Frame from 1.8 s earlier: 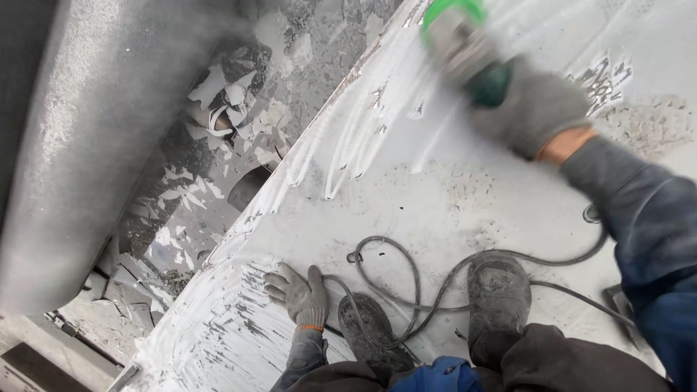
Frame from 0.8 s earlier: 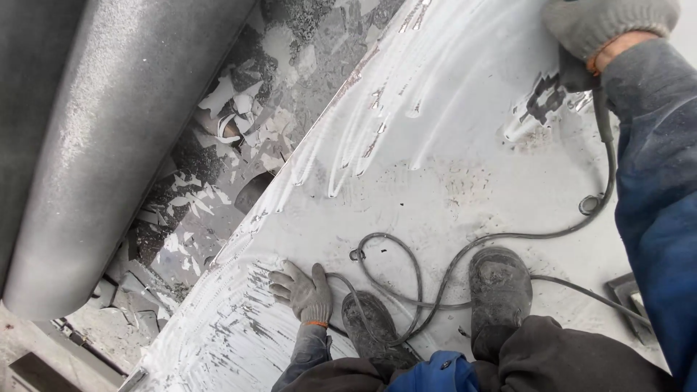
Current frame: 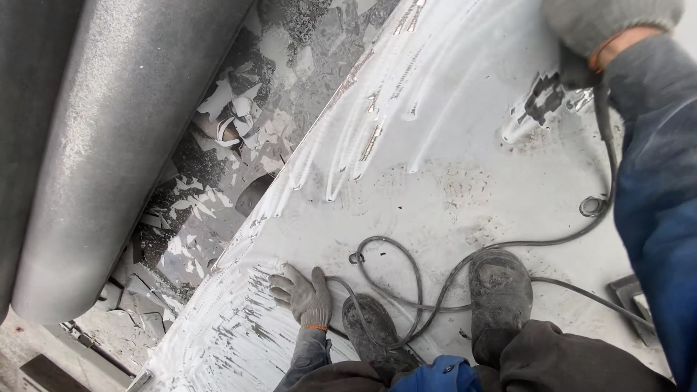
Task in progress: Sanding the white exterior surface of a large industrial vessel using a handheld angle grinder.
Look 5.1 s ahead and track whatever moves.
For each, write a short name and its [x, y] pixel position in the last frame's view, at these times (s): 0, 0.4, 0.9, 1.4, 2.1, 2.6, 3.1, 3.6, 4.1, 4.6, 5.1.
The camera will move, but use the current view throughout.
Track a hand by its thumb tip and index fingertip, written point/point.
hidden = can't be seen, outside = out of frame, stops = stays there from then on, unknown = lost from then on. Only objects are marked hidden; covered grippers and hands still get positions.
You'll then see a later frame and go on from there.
corded angle grinder with green disc: [577, 49] [406, 163] [545, 39] [564, 26] [467, 121] [462, 123] [635, 57] [410, 197] [635, 65] [529, 91] [442, 164]
right hand: [513, 43]/[545, 26] [423, 185]/[437, 159] [530, 75]/[568, 55] [520, 66]/[563, 44] [477, 153]/[507, 123] [474, 157]/[499, 133] [492, 108]/[531, 85] [439, 214]/[448, 193] [528, 114]/[567, 105] [488, 153]/[520, 130] [464, 186]/[482, 164]

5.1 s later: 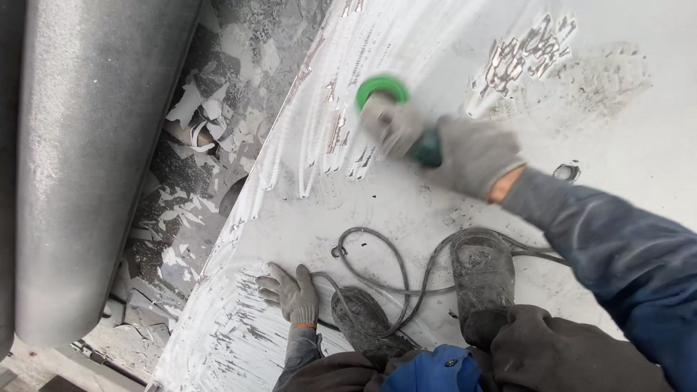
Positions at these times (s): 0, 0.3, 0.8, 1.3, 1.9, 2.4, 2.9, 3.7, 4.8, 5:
corded angle grinder with green disc: [416, 139] [459, 110] [453, 139] [645, 60] [450, 131] [442, 124] [579, 62] [559, 60] [452, 105] [395, 169]
right hand: [440, 159]/[456, 134] [456, 155]/[478, 128] [463, 163]/[492, 137] [615, 38]/[627, 71] [455, 162]/[480, 140] [453, 153]/[477, 129] [464, 117]/[503, 92] [474, 70]/[511, 64] [436, 158]/[469, 133] [415, 189]/[433, 157]

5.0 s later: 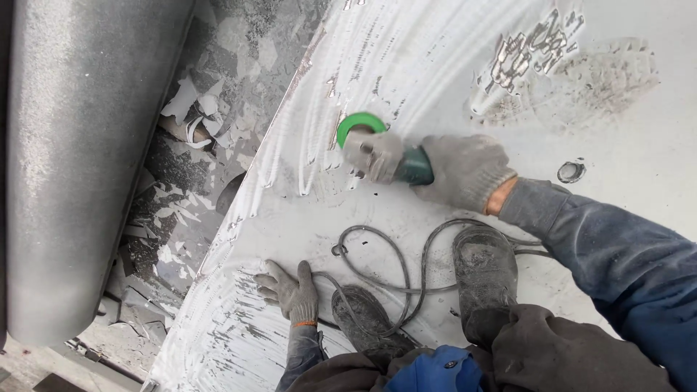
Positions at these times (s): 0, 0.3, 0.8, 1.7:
corded angle grinder with green disc: [403, 162] [603, 31] [388, 169] [393, 122]
right hand: [423, 184]/[442, 151] [537, 50]/[573, 27] [416, 183]/[423, 157] [412, 152]/[432, 122]

